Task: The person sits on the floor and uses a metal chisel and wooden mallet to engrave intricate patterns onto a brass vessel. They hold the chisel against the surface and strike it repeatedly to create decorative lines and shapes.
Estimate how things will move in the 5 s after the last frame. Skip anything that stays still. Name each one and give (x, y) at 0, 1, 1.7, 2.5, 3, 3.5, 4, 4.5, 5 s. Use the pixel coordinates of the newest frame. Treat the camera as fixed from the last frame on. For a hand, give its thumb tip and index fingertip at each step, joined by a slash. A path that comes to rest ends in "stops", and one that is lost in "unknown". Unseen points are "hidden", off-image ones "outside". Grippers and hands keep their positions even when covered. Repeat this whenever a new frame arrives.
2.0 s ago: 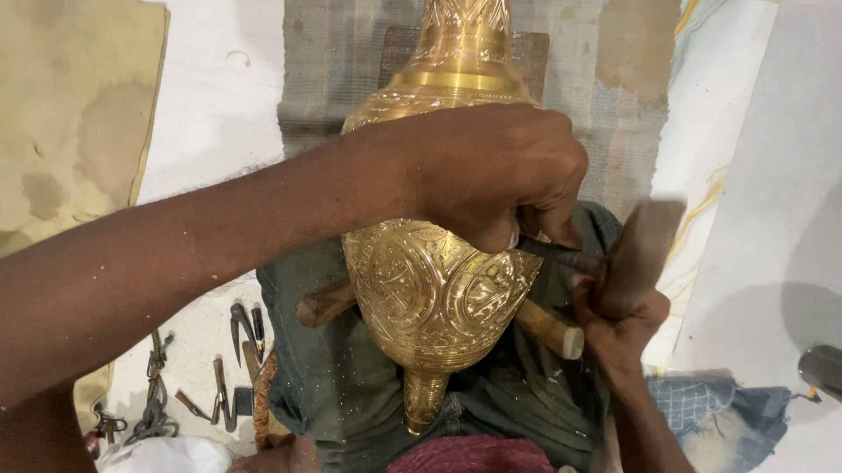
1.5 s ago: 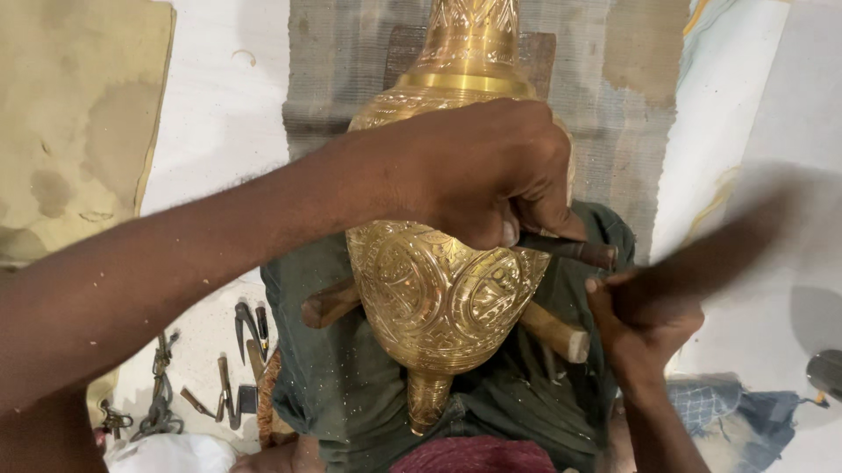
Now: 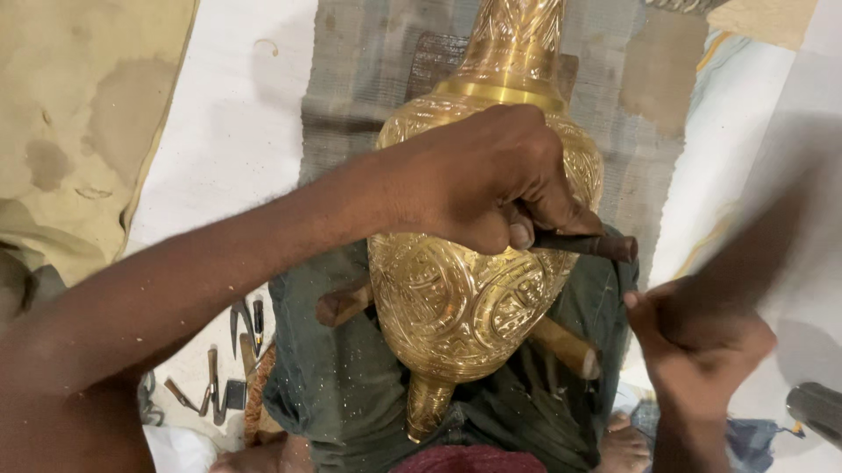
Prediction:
metal chisel: (581, 244) (589, 233) (584, 224) (579, 215) (574, 214) (575, 212) (576, 208) (572, 207) (563, 205)
wooden mallet stick: (743, 256) (777, 297) (796, 272) (784, 179) (817, 254) (833, 238) outside (789, 236) (657, 138)
left hand: (511, 206)/(590, 235) (514, 216)/(539, 236) (535, 220)/(552, 229) (529, 209)/(573, 210) (533, 225)/(566, 212) (540, 225)/(565, 211) (531, 227)/(564, 210) (509, 227)/(556, 205) (512, 233)/(552, 200)
right hand: (637, 310)/(658, 307) (649, 296)/(668, 285) (648, 292)/(670, 272) (687, 278)/(708, 277) (699, 261)/(725, 252) (712, 256)/(742, 250) (732, 261)/(743, 268) (713, 265)/(730, 254) (713, 248)/(724, 245)

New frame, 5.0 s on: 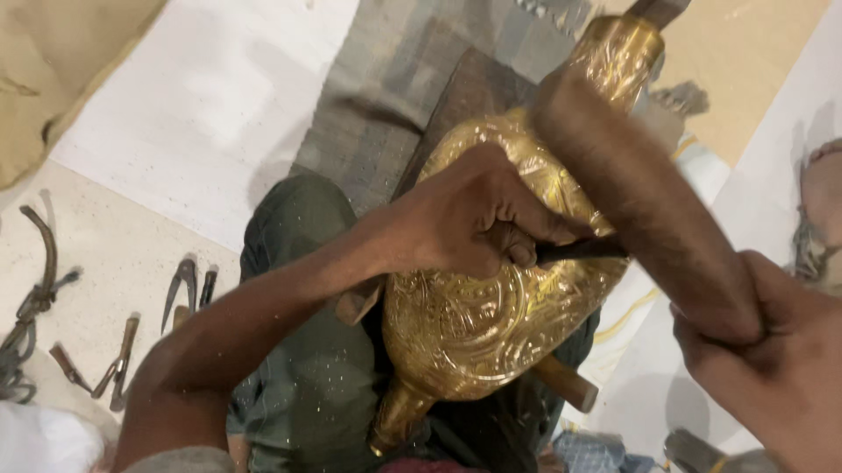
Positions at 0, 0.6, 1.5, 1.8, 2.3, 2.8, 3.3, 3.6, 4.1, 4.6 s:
metal chisel: (579, 250) (575, 241) (562, 232) (563, 231) (565, 233) (555, 241) (547, 241) (554, 237) (548, 238) (375, 171)
wooden mallet stick: (651, 210) (786, 285) (780, 144) (804, 220) (735, 229) (594, 175) (590, 188) (620, 137) (717, 113) (805, 286)
left hand: (522, 263)/(570, 243) (521, 262)/(572, 229) (516, 245)/(554, 222) (538, 249)/(560, 221) (531, 249)/(555, 222) (523, 256)/(551, 229) (531, 258)/(550, 222) (533, 255)/(549, 232) (527, 260)/(538, 234) (381, 181)/(374, 147)
right hand: (675, 313)/(684, 312) (701, 307)/(717, 323) (729, 320)/(731, 297) (694, 249)/(705, 258) (698, 288)/(713, 269) (714, 283)/(725, 270) (706, 271)/(731, 273) (738, 307)/(734, 276) (691, 240)/(702, 237) (701, 310)/(725, 312)

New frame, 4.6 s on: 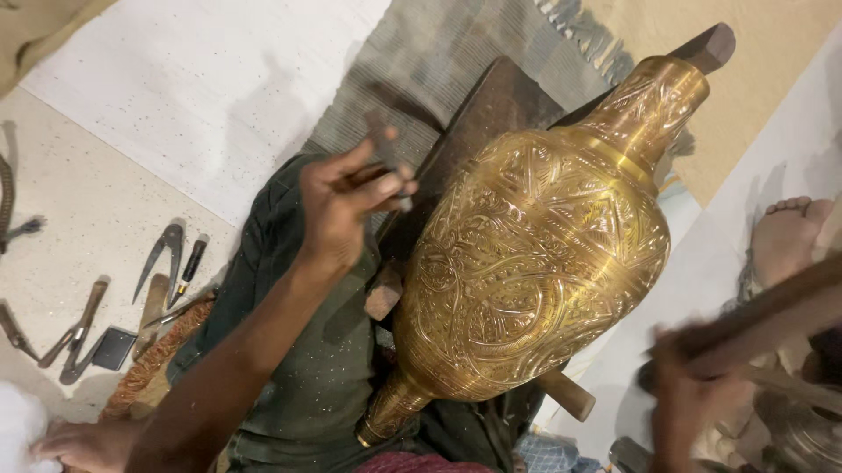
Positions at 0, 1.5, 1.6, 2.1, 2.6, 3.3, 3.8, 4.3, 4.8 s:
engraved brass vessel: (537, 252) (523, 281) (517, 275) (528, 266) stops
metal chisel: (389, 160) (456, 109) (438, 101) (253, 176) (417, 210) (516, 229) (552, 272) (552, 277) (548, 279)
wooden mallet stick: (763, 322) outside outside outside (543, 461) (664, 456) outside (792, 301) (656, 229)
left hand: (395, 171)/(392, 135) (501, 78)/(521, 98) (483, 77)/(491, 66) (275, 150)/(288, 151) (427, 229)/(435, 209) (507, 256)/(532, 213) (493, 271)/(563, 236) (490, 284)/(559, 255) (495, 278)/(551, 257)
right hand: (662, 332)/(682, 336) (348, 399)/(383, 326) (349, 390)/(381, 326) (478, 408)/(491, 392) (455, 427)/(494, 407) (505, 424)/(519, 409) (566, 399)/(584, 389) (609, 382)/(621, 397) (657, 331)/(672, 316)

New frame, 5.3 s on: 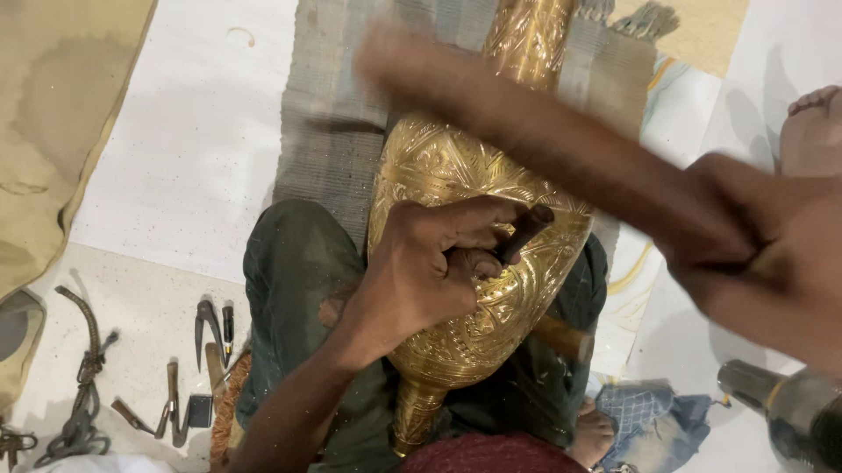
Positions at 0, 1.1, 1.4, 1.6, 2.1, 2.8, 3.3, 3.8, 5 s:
metal chisel: (522, 235) (499, 264) (507, 252) (509, 252) (508, 254) (508, 252) (496, 273) (488, 270) (462, 288)
wooden mallet stick: (553, 142) (515, 210) (555, 124) (514, 180) (645, 108) (643, 124) (477, 238) (471, 236) (380, 171)
left hand: (474, 262)/(514, 215) (462, 268)/(496, 245) (463, 288)/(499, 224) (462, 284)/(499, 238) (472, 291)/(506, 232) (471, 287)/(497, 227) (463, 281)/(495, 233) (461, 284)/(483, 243) (453, 299)/(462, 264)
right hand: (666, 263)/(667, 233) (646, 282)/(653, 250) (665, 272)/(665, 241) (686, 289)/(676, 261) (657, 267)/(666, 244) (653, 251)/(649, 235) (662, 281)/(668, 260) (656, 274)/(652, 253) (618, 279)/(623, 252)

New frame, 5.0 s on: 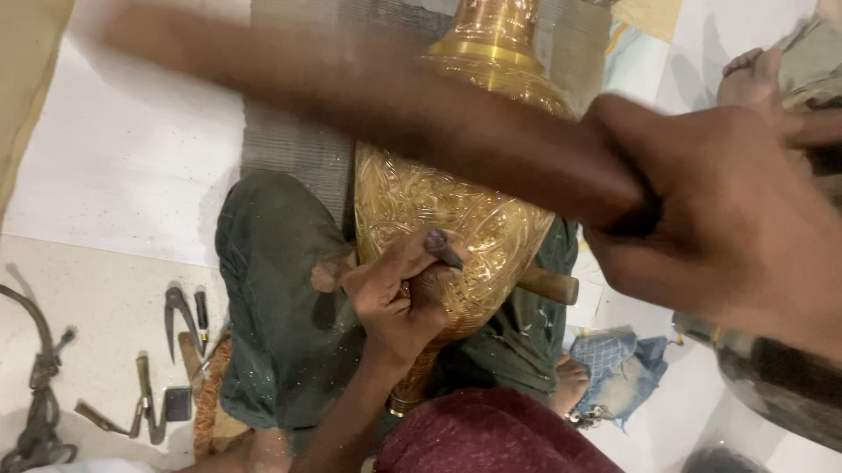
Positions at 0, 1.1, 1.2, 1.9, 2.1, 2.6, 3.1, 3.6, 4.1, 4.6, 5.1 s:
metal chisel: (445, 252) (427, 264) (420, 260) (419, 263) (411, 263) (412, 274) (409, 281) hidden hidden hidden (226, 267)
wooden mallet stick: (382, 112) (399, 223) (346, 141) (327, 180) (346, 203) (335, 215) (356, 204) (339, 270) (318, 314) (339, 290) (626, 219)
left hand: (436, 264)/(444, 228) (408, 278)/(421, 245) (409, 282)/(417, 245) (410, 282)/(408, 244) (411, 290)/(414, 249) (408, 299)/(402, 258) (425, 321)/(395, 272) (409, 304)/(402, 286) (418, 307)/(408, 295) (418, 304)/(408, 284) (248, 273)/(221, 260)
right hand: (593, 227)/(597, 201) (579, 266)/(589, 221) (536, 243)/(522, 192) (555, 252)/(533, 209) (531, 220)/(505, 193) (532, 262)/(507, 227) (535, 270)/(523, 231) (533, 281)/(529, 263) (546, 280)/(534, 273) (545, 283)/(544, 278) (575, 280)/(602, 262)

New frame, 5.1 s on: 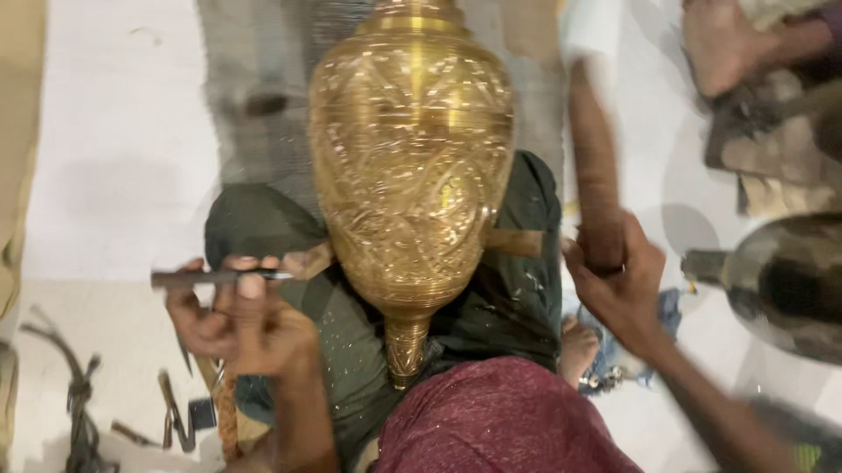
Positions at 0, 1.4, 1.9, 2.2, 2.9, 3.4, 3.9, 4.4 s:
engraved brass vessel: (410, 164) (416, 164) (414, 172) (414, 179) (403, 193) (410, 189) (414, 180) (407, 208)
metal chisel: (217, 277) (245, 175) hidden hidden hidden (292, 174) (244, 295) (412, 346)
wooden mallet stick: (596, 171) (573, 317) (573, 317) (573, 317) (573, 317) (573, 317) (573, 317) (567, 274)
left hand: (238, 280)/(212, 272) (266, 143)/(229, 108) (328, 58)/(386, 51) (343, 62)/(387, 70) (330, 99)/(372, 97) (283, 118)/(316, 104) (265, 303)/(252, 261) (423, 365)/(422, 329)
right hand: (562, 241)/(586, 219) (374, 322)/(388, 261) (368, 305)/(364, 271) (379, 302)/(369, 283) (363, 349)/(358, 325) (386, 366)/(375, 347) (411, 365)/(399, 328) (542, 311)/(559, 280)

